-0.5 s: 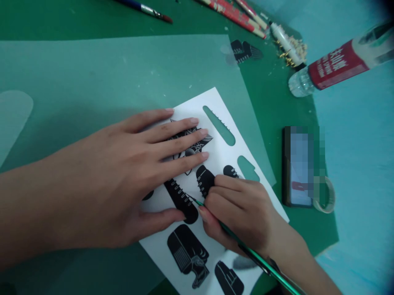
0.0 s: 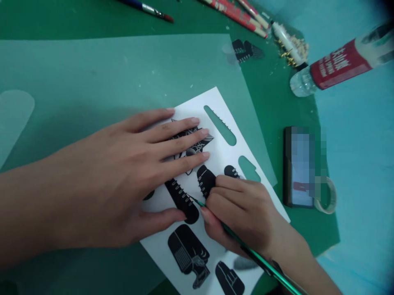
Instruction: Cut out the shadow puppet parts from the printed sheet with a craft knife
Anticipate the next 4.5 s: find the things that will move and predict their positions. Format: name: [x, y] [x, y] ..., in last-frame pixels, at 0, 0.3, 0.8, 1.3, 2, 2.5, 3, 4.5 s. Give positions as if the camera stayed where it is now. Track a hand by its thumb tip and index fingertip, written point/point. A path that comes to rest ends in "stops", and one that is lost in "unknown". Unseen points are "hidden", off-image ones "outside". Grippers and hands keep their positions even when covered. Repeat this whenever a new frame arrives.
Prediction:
green craft knife: [245, 247] [281, 235] [273, 247] [249, 245] [246, 244] [244, 242] [242, 241] [243, 236]
left hand: [186, 215]/[217, 156] [187, 217]/[217, 156] [189, 215]/[219, 144] stops
right hand: [200, 202]/[216, 228] [231, 194]/[242, 221] [212, 190]/[236, 226] [200, 194]/[213, 221] [198, 194]/[210, 220] [198, 194]/[211, 219] [199, 197]/[211, 219] [197, 187]/[210, 214]

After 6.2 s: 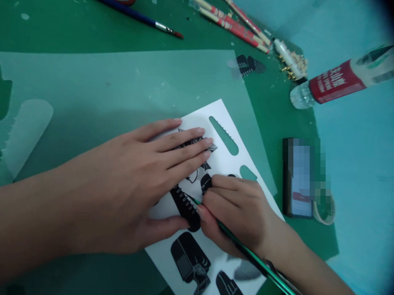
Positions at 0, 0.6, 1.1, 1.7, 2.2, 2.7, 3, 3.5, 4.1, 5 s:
green craft knife: [241, 247] [243, 248] [255, 247] [245, 244] [242, 244] [240, 244] [238, 243] [239, 244] [255, 240] [242, 236]
left hand: [193, 223]/[223, 157] [193, 222]/[220, 156] [193, 222]/[221, 155] [195, 221]/[217, 156] [195, 222]/[217, 156] [195, 220]/[218, 156] [195, 220]/[220, 156] [194, 220]/[220, 156] [193, 220]/[224, 149] [193, 218]/[213, 140]
right hand: [199, 198]/[212, 224] [199, 199]/[213, 224] [203, 194]/[217, 224] [196, 192]/[209, 217] [194, 194]/[209, 217] [193, 196]/[210, 219] [193, 197]/[211, 221] [195, 197]/[212, 223] [205, 192]/[220, 222] [194, 187]/[207, 213]

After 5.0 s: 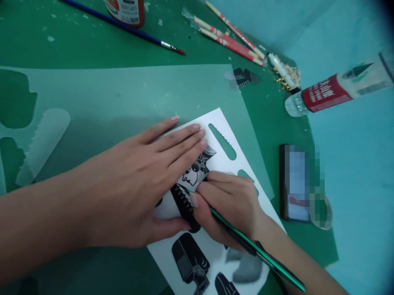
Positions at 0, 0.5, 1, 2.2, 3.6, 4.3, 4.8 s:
green craft knife: [239, 235] [237, 235] [235, 235] [236, 239] [239, 241] [278, 254] [264, 245]
white sheet printed with puppet parts: [198, 219] [198, 219] [198, 219] [198, 219] [198, 219] [210, 248] [190, 280]
left hand: [194, 219]/[212, 146] [192, 219]/[210, 145] [194, 219]/[210, 144] [193, 217]/[213, 144] [193, 219]/[211, 145] [196, 228]/[207, 150] [186, 254]/[214, 157]
right hand: [194, 189]/[206, 215] [190, 189]/[205, 215] [191, 189]/[206, 214] [192, 191]/[207, 217] [191, 196]/[207, 219] [217, 202]/[241, 234] [205, 224]/[211, 233]

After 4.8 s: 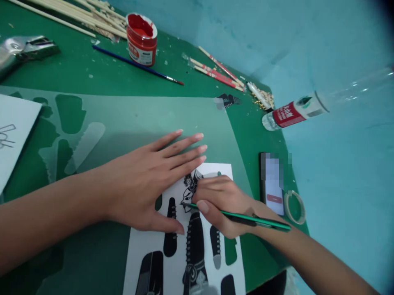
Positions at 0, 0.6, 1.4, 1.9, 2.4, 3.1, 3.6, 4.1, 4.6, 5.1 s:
green craft knife: [238, 217] [245, 214] [242, 227] [239, 220] [236, 221] [234, 222] [234, 223] [234, 226] [232, 239] [230, 238]
white sheet printed with puppet parts: [188, 250] [177, 257] [184, 253] [181, 254] [179, 256] stops
left hand: [185, 232]/[206, 161] [182, 228]/[208, 170] [190, 211]/[205, 159] [194, 210]/[205, 166] [195, 211]/[206, 167] [190, 212]/[207, 167] [189, 212]/[208, 167] [189, 212]/[208, 167] [182, 192]/[212, 166] [182, 191]/[207, 167]
right hand: [199, 204]/[204, 217] [195, 208]/[207, 214] [206, 196]/[214, 219] [204, 190]/[207, 208] [201, 191]/[203, 207] [200, 190]/[206, 208] [200, 192]/[206, 210] [199, 193]/[206, 213] [199, 195]/[203, 218] [199, 198]/[204, 220]

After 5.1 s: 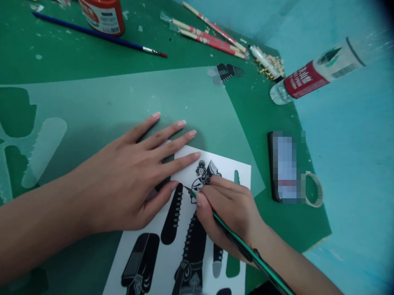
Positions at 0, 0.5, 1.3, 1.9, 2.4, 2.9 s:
green craft knife: [237, 240] [227, 258] [222, 265] [216, 272] [218, 282] hidden
white sheet printed with puppet parts: [182, 256] [182, 256] [182, 256] [182, 256] [182, 256] [160, 265]
left hand: [177, 188]/[205, 156] [178, 185]/[202, 156] [178, 186]/[202, 157] [179, 185]/[201, 157] [181, 185]/[201, 157] [182, 178]/[188, 142]
right hand: [198, 194]/[206, 219] [196, 193]/[197, 221] [197, 197]/[201, 229] [195, 199]/[193, 227] [197, 203]/[194, 233] unknown

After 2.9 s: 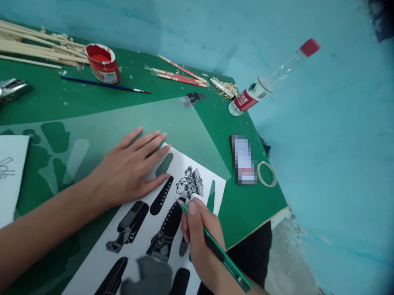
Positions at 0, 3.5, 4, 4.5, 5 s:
green craft knife: hidden [223, 204] [223, 203] [223, 204] [232, 221]
white sheet printed with puppet parts: [157, 234] [133, 219] stops

